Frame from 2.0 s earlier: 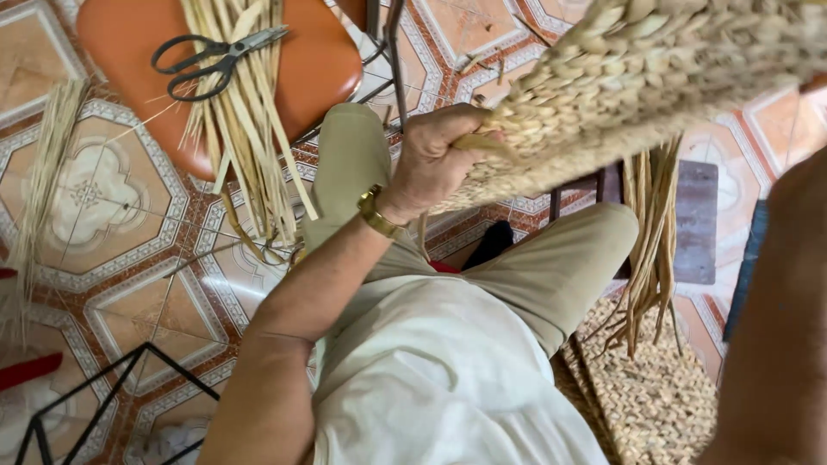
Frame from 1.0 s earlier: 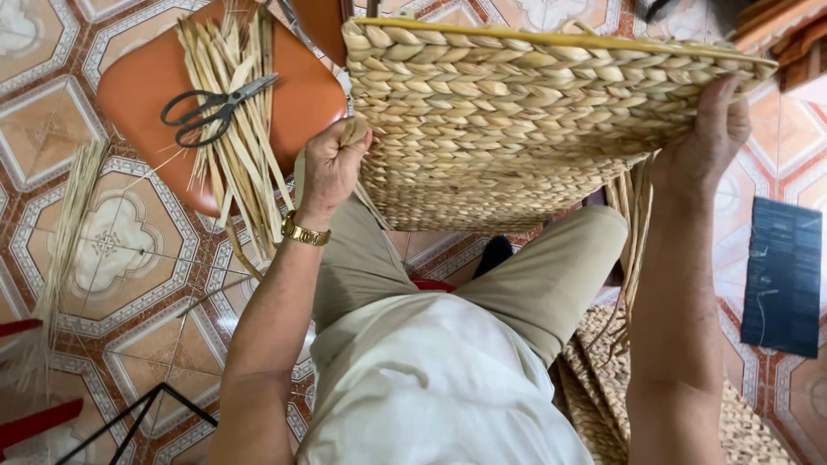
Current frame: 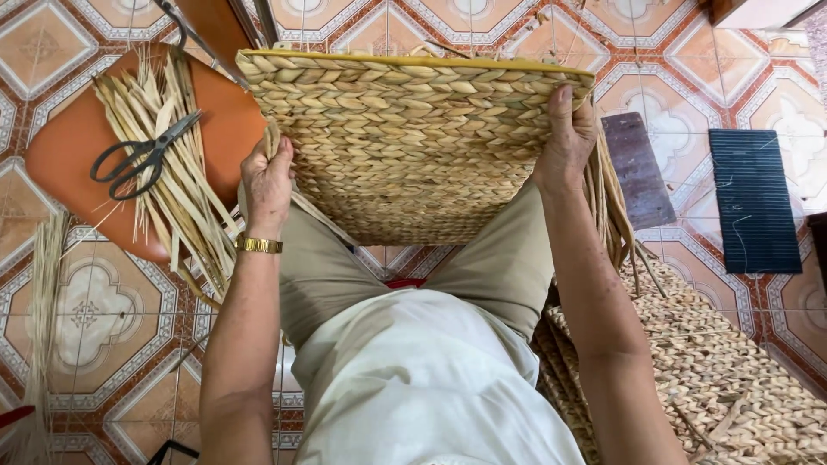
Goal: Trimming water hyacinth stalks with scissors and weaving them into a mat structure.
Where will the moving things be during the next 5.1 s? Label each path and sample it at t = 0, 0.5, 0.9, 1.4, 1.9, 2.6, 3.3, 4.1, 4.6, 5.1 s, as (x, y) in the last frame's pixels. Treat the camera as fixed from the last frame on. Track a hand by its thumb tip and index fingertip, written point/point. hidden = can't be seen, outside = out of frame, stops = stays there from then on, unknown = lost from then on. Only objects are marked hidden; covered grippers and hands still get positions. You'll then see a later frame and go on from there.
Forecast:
woven mat panel with yellow frame: (407, 149) (407, 146) (399, 145) (377, 133) stops
single water hyacinth strip: (291, 191) (284, 187) (215, 197) (408, 168) (471, 159) (513, 136) (543, 118) (520, 135) (488, 150) (515, 204)
left hand: (287, 138)/(296, 144) (282, 139)/(291, 148) (170, 169)/(182, 157) (437, 165)/(448, 163) (476, 156)/(483, 168) (527, 128)/(506, 142) (549, 129)/(531, 144) (540, 106)/(529, 120) (484, 153)/(485, 136) (487, 245)/(519, 234)
right hand: (570, 90)/(557, 102) (595, 96)/(586, 72) (597, 101)/(591, 82) (590, 96)/(584, 91) (575, 99)/(574, 99) (569, 109)/(567, 95) (566, 105)/(560, 104) (594, 65)/(571, 74) (646, 81)/(596, 78) (562, 80)/(557, 82)

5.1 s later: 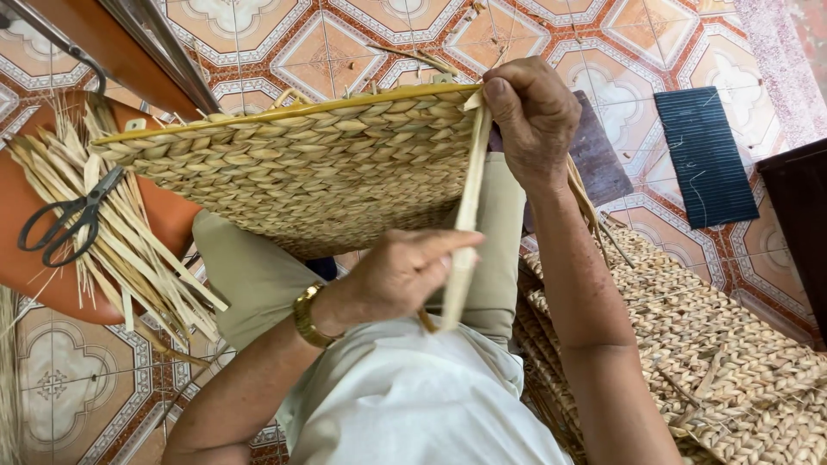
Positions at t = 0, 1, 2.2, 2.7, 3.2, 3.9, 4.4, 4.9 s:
woven mat panel with yellow frame: (310, 168) (333, 195) (369, 183) (360, 185) (358, 186) (368, 195) (306, 174) (319, 181)
single water hyacinth strip: (468, 213) (481, 23) (545, 29) (535, 20) (539, 15) (589, 32) (550, 24) (488, 161)
right hand: (492, 81)/(488, 83) (476, 127)/(474, 117) (490, 131)/(500, 103) (481, 114)/(495, 104) (480, 115)/(493, 104) (488, 119)/(513, 93) (504, 99)/(496, 92) (509, 97)/(506, 87)

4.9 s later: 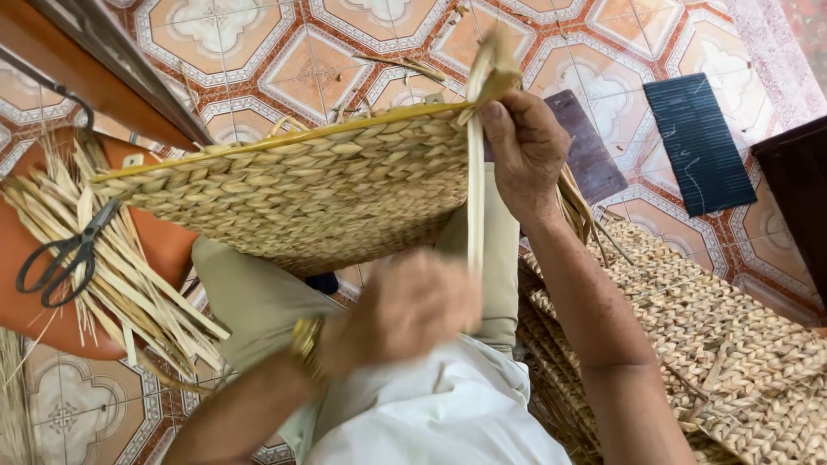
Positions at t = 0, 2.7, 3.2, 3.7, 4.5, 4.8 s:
woven mat panel with yellow frame: (310, 191) (328, 193) (351, 200) (352, 201) (355, 206) (289, 188)
single water hyacinth strip: (476, 168) (527, 49) (581, 30) (578, 37) (578, 43) (545, 57)
right hand: (495, 104)/(492, 94) (483, 117)/(481, 109) (472, 122)/(485, 112) (474, 124)/(489, 119) (479, 125)/(487, 111) (508, 112)/(492, 103)

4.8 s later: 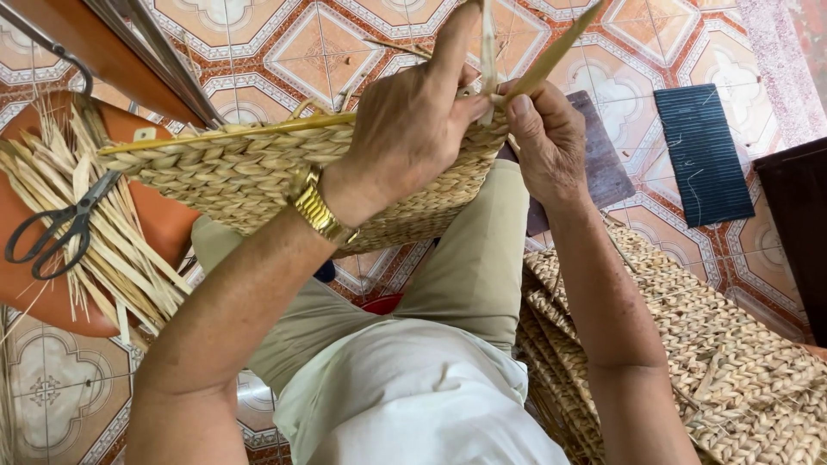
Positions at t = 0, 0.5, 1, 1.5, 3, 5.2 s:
woven mat panel with yellow frame: (291, 174) (310, 175) (311, 179) (325, 181) (337, 191) (372, 192)
single water hyacinth strip: (562, 45) (528, 24) (519, 46) (486, 276) (440, 245) (562, 45)
left hand: (480, 87)/(466, 10) (491, 104)/(497, 73) (511, 195)/(515, 191) (417, 326)/(425, 289) (462, 239)/(454, 238) (531, 8)/(535, 11)
right hand: (520, 102)/(502, 93) (532, 84)/(506, 100) (538, 84)/(513, 101) (550, 114)/(542, 108) (556, 154)/(542, 154) (506, 155)/(509, 138)

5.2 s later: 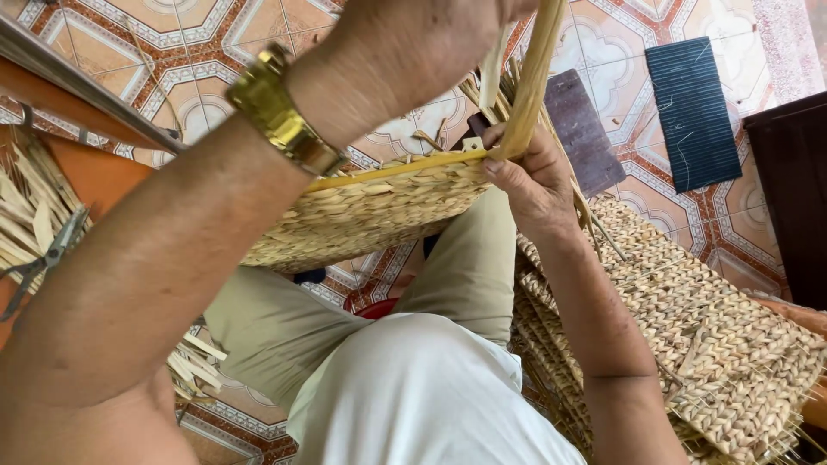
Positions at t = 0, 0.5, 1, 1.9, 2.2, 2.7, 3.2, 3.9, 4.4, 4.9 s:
woven mat panel with yellow frame: (349, 217) (334, 216) (335, 219) (339, 213) (341, 213) (294, 215) (294, 214) (297, 211) (297, 225) (296, 225)
single water hyacinth strip: (543, 39) (517, 35) (548, 41) (554, 44) (554, 57) (527, 42) (509, 37) (486, 271) (446, 274) (398, 257)
left hand: (504, 2)/(508, 4) (506, 22)/(466, 57) (524, 48)/(491, 65) (520, 54)/(504, 72) (530, 79)/(513, 90) (488, 135)/(478, 104) (487, 154)/(485, 137) (473, 216)/(497, 206) (456, 244)/(449, 235) (437, 254)/(445, 246)
right hand: (490, 162)/(492, 142) (467, 157)/(486, 144) (471, 154)/(491, 144) (479, 156)/(501, 139) (483, 152)/(505, 128) (495, 144)/(492, 138) (501, 140)/(485, 136) (500, 132)/(511, 106) (499, 138)/(495, 136) (487, 139)/(488, 136)

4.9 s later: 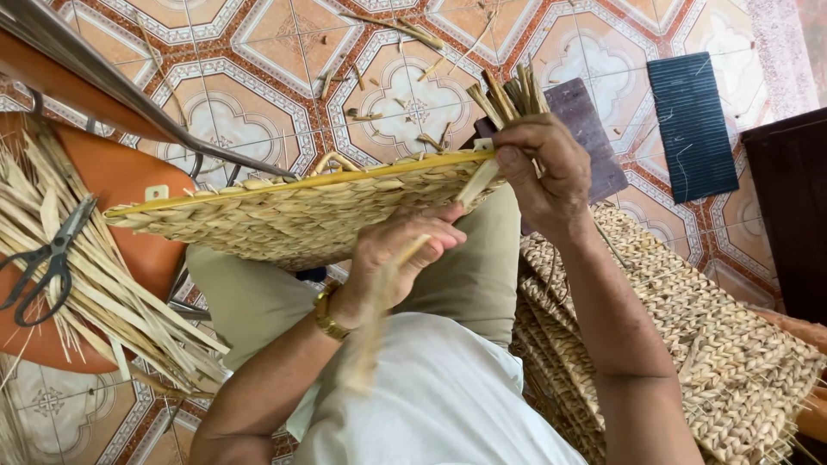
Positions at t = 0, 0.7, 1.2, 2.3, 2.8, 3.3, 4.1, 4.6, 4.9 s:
woven mat panel with yellow frame: (310, 217) (342, 215) (339, 222) (347, 211) (349, 211) (348, 192) (370, 223) (299, 208) (309, 210)
single water hyacinth strip: (407, 254) (470, 81) (486, 119) (473, 161) (484, 155) (572, 105) (637, 77) (427, 192) (417, 219)
left hand: (446, 253)/(454, 246) (473, 8)/(459, 53) (494, 108)/(450, 110) (461, 163)/(438, 165) (480, 154)/(473, 150) (463, 111)/(498, 91) (528, 164)/(503, 143) (491, 160)/(482, 161) (433, 209)/(440, 202)
right hand: (501, 146)/(502, 143) (477, 168)/(482, 147) (480, 151)/(479, 147) (492, 170)/(497, 168) (497, 130)/(479, 138) (530, 108)/(529, 102) (572, 104)/(584, 90) (483, 140)/(490, 123) (487, 135)/(497, 136)

